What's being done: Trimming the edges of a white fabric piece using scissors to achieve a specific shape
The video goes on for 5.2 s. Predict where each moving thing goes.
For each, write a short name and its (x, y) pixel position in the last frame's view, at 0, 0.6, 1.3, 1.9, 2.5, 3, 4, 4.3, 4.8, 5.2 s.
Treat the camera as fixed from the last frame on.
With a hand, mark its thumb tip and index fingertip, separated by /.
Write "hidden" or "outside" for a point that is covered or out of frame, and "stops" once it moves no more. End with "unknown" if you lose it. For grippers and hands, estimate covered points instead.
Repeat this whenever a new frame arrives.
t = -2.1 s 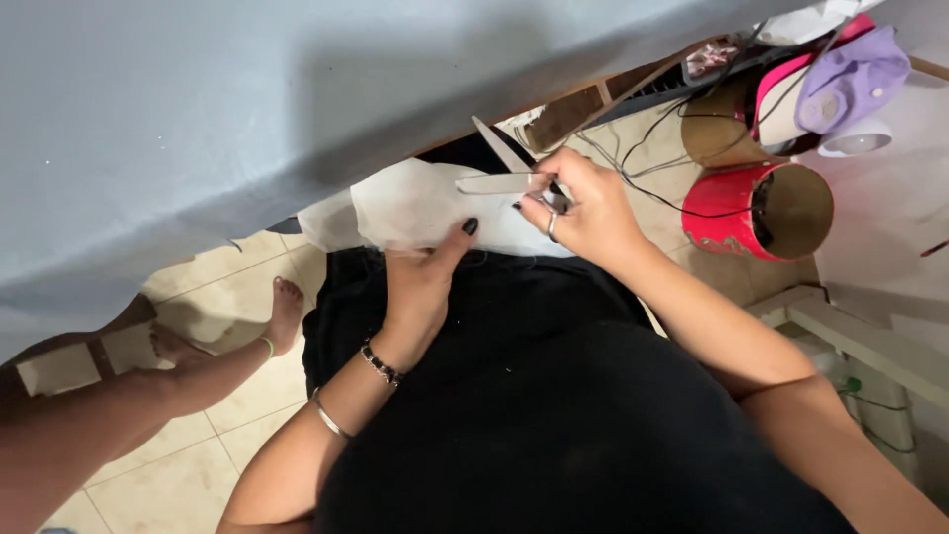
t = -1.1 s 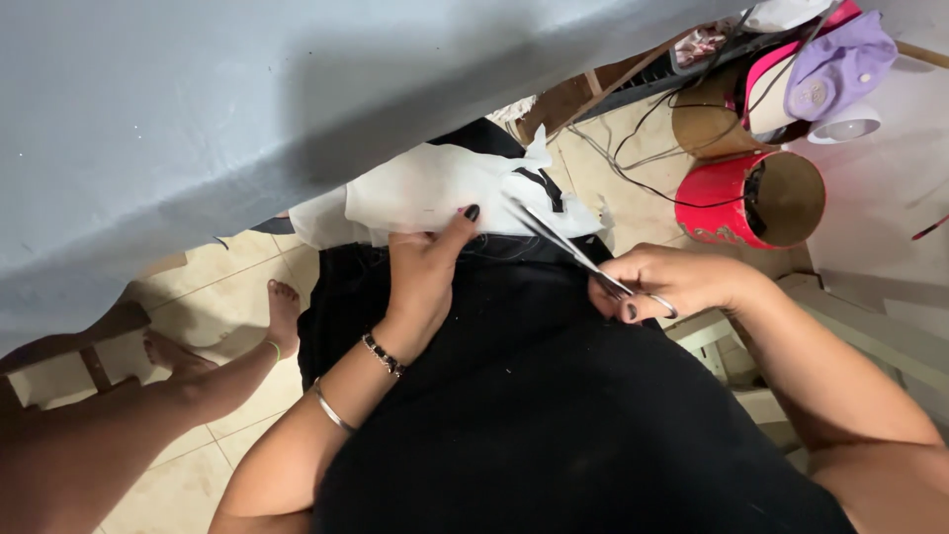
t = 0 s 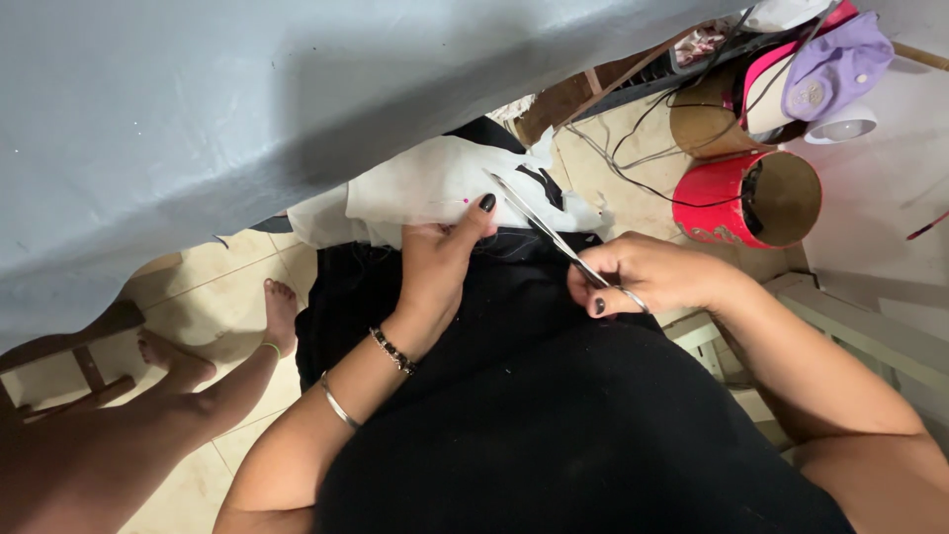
white fabric piece: (436, 187) (434, 188) (432, 187) (434, 186) (433, 186) (433, 191) (420, 207) (422, 206) (421, 194) (426, 203)
metal scissors: (560, 242) (534, 237) (530, 230) (534, 232) (537, 232) (546, 237) (552, 234) (559, 233) (572, 246) (568, 249)
left hand: (492, 198)/(478, 197) (493, 199)/(471, 186) (500, 198)/(467, 168) (501, 196)/(465, 161) (500, 202)/(470, 167) (495, 217)/(476, 185) (508, 246)/(493, 197) (510, 246)/(497, 191) (468, 203)/(449, 159) (493, 231)/(457, 180)
right hand: (579, 315)/(589, 305) (542, 301)/(556, 293) (536, 292)/(543, 291) (542, 292)/(538, 285) (544, 300)/(551, 288) (554, 314)/(568, 292) (561, 329)/(580, 293) (572, 337)/(575, 293) (579, 343)/(576, 294) (582, 347)/(571, 291)

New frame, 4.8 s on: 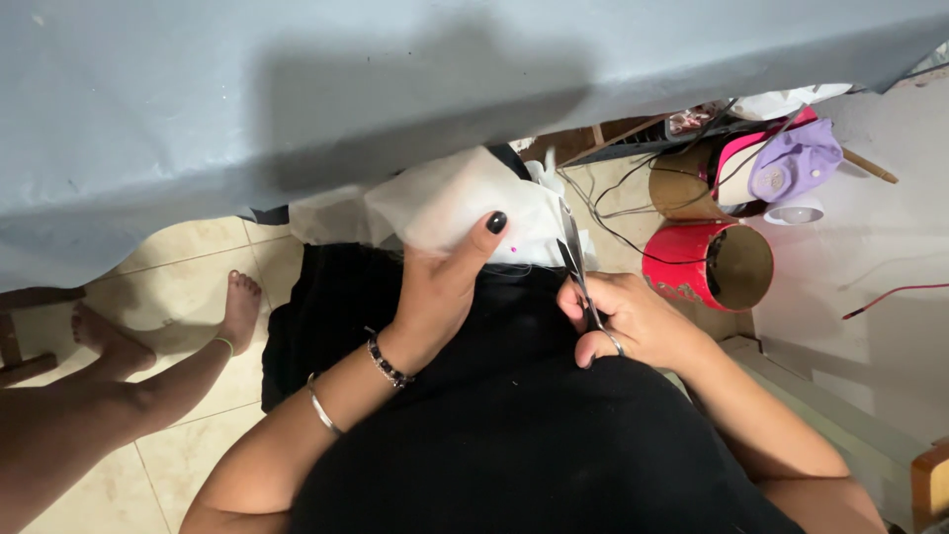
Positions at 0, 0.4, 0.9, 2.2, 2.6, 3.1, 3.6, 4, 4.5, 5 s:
white fabric piece: (452, 203) (456, 213) (457, 214) (439, 231) (435, 237) (421, 242) (419, 244) stops
metal scissors: (580, 276) (578, 278) (578, 278) (592, 273) (599, 279) (604, 283) (614, 289) (608, 292) (611, 292) (623, 288)
left hand: (498, 219)/(483, 176) (515, 249)/(488, 197) (514, 248)/(489, 198) (523, 275)/(493, 211) (515, 289)/(494, 226) (499, 301)/(487, 246) (489, 318)/(498, 239) (496, 337)/(509, 270) (494, 342)/(508, 277) (486, 347)/(503, 297)
right hand: (578, 368)/(576, 323) (583, 371)/(572, 319) (575, 359)/(578, 319) (618, 383)/(613, 327) (621, 374)/(626, 327) (636, 374)/(644, 328) (666, 379)/(662, 318) (662, 374)/(658, 316) (662, 371)/(654, 321) (684, 357)/(692, 302)

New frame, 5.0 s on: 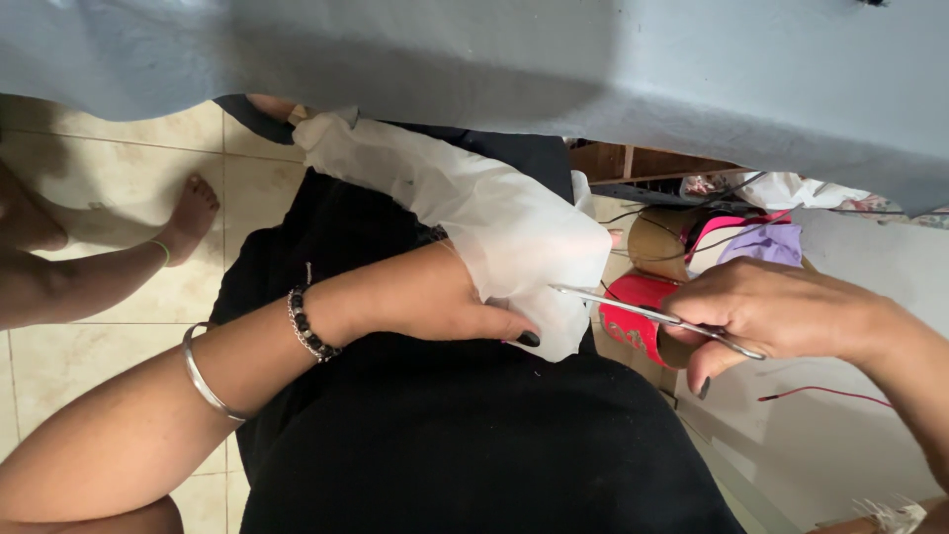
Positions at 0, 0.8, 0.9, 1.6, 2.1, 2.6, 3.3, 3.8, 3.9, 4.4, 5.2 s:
white fabric piece: (486, 212) (474, 196) (472, 195) (467, 196) (472, 202) (473, 202) (507, 188) (524, 190) (533, 200) (519, 196) (484, 183)
metal scissors: (647, 313) (666, 297) (662, 298) (661, 304) (654, 303) (652, 302) (719, 272) (693, 287) (693, 312) (615, 222) (628, 276)
left hand: (529, 329)/(553, 285) (524, 297)/(452, 286) (526, 301)/(463, 293) (533, 316)/(508, 299) (538, 323)/(523, 302) (538, 322)/(538, 290) (542, 257)/(538, 223) (554, 200)/(576, 196) (576, 215)/(585, 169) (533, 176)/(516, 166) (487, 200)/(471, 190)
right hand: (687, 392)/(709, 344) (726, 396)/(725, 331) (726, 395)/(718, 327) (733, 390)/(740, 327) (721, 394)/(733, 316) (716, 388)/(736, 316) (619, 332)/(633, 256) (590, 318)/(604, 287) (607, 335)/(618, 301) (586, 247)/(601, 234) (592, 312)/(603, 288)

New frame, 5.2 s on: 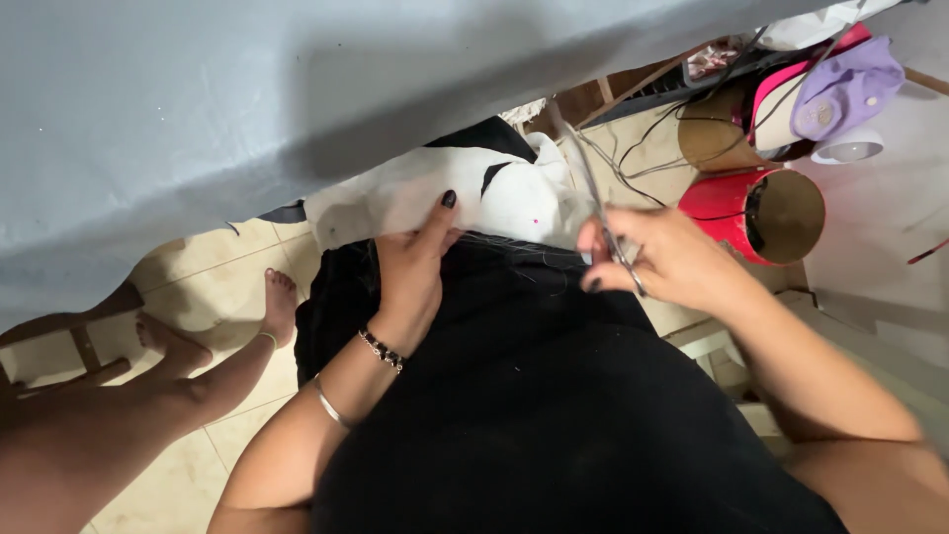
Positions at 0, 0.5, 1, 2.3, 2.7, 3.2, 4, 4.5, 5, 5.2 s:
white fabric piece: (445, 193) (446, 190) (436, 185) (438, 183) (443, 184) (434, 191) (427, 207) (401, 234) (381, 247) (377, 253)
metal scissors: (605, 225) (555, 250) (532, 238) (519, 227) (530, 232) (539, 235) (542, 243) (558, 254) stops
left hand: (450, 209)/(440, 202) (463, 215)/(439, 203) (483, 183)/(463, 180) (479, 183)/(465, 174) (476, 195)/(464, 188) (481, 197)/(454, 169) (481, 232)/(461, 191) (460, 256)/(435, 188) (455, 277)/(433, 210) (450, 278)/(434, 212)
right hand: (580, 277)/(587, 247) (575, 307)/(598, 310) (537, 294)/(560, 300) (514, 280)/(520, 287) (531, 292)/(542, 292) (544, 306)/(554, 290) (542, 313)/(566, 291) (571, 330)/(592, 302) (593, 331)/(614, 300) (600, 337)/(615, 298)

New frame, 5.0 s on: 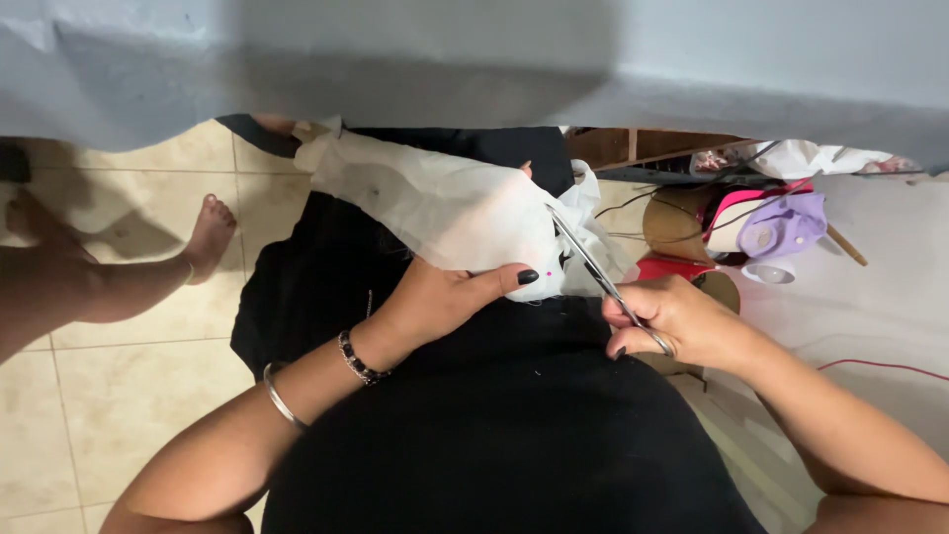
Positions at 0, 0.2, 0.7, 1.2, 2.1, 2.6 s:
white fabric piece: (467, 208) (460, 212) (445, 217) (440, 219) (435, 209) (430, 212)
left hand: (542, 262)/(528, 191) (538, 261)/(527, 194) (534, 276)/(533, 206) (529, 286)/(527, 204) (476, 264)/(464, 214) (476, 274)/(471, 215)
right hand: (606, 356)/(629, 333) (614, 364)/(632, 331) (621, 372)/(621, 325) (617, 367)/(618, 323) (625, 363)/(636, 327) (630, 358)/(656, 318)

